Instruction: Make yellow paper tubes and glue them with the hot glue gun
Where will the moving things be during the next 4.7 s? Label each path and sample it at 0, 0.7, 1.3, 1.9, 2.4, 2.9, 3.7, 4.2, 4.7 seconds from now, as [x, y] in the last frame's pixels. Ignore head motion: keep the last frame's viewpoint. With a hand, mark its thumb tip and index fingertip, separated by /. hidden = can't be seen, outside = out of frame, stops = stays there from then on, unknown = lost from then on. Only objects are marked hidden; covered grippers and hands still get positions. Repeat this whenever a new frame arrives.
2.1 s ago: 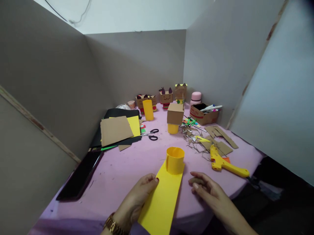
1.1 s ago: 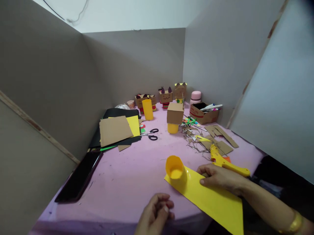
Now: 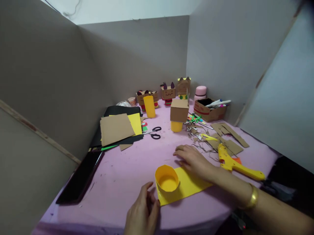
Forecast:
yellow paper strip with attached tube: [183, 183] [190, 177] stops
yellow hot glue gun: [233, 164] [233, 164] [233, 164] [233, 164] [233, 164] [233, 164] [229, 161] [226, 158] [259, 157]
left hand: [156, 197]/[153, 185] [178, 190]/[161, 158] [180, 195]/[176, 162] [203, 204]/[183, 163] [202, 204]/[183, 164] [204, 205]/[183, 165] [177, 193]/[179, 164] [171, 187]/[177, 163] unknown
right hand: [183, 163]/[174, 160] [188, 178]/[184, 163] [189, 176]/[183, 163] [192, 179]/[187, 166] [192, 178]/[187, 166] [192, 178]/[188, 166] [234, 167]/[234, 158] [234, 165]/[230, 155] [249, 165]/[245, 161]

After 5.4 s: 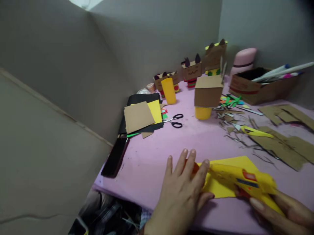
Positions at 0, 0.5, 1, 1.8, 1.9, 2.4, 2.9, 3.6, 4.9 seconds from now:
yellow hot glue gun: hidden hidden [248, 177] [250, 174] [251, 175] [255, 184] [251, 184] [249, 183] [267, 176]
left hand: [213, 195]/[208, 162] [217, 201]/[210, 165] [209, 198]/[203, 159] [197, 177]/[201, 161] [196, 176]/[201, 159] [194, 174]/[199, 157] [194, 172]/[199, 155] [196, 174]/[201, 157] [195, 180]/[199, 154]

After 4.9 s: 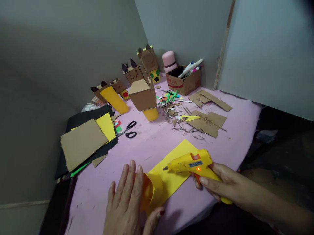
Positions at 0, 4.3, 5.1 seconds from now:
yellow hot glue gun: [195, 166] [241, 132] [263, 137]
small yellow craft knife: [190, 118] [190, 118] [189, 111]
right hand: [197, 178]/[196, 184] [239, 137]/[234, 130] [257, 145]/[249, 138]

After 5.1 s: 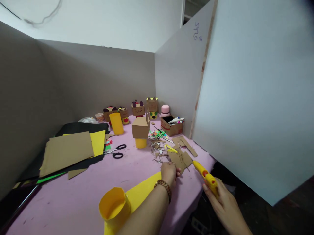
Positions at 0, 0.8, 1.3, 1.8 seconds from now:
yellow hot glue gun: [208, 179] [183, 152] [181, 160] [175, 167]
flat brown cardboard scrap: [181, 159] [179, 147] stops
small yellow craft knife: [172, 149] [171, 142] stops
left hand: [177, 158]/[175, 160] [175, 165]/[175, 163] unknown
right hand: [205, 185]/[204, 180] [188, 159]/[186, 153] [184, 165]/[184, 156] [149, 204]/[146, 188]

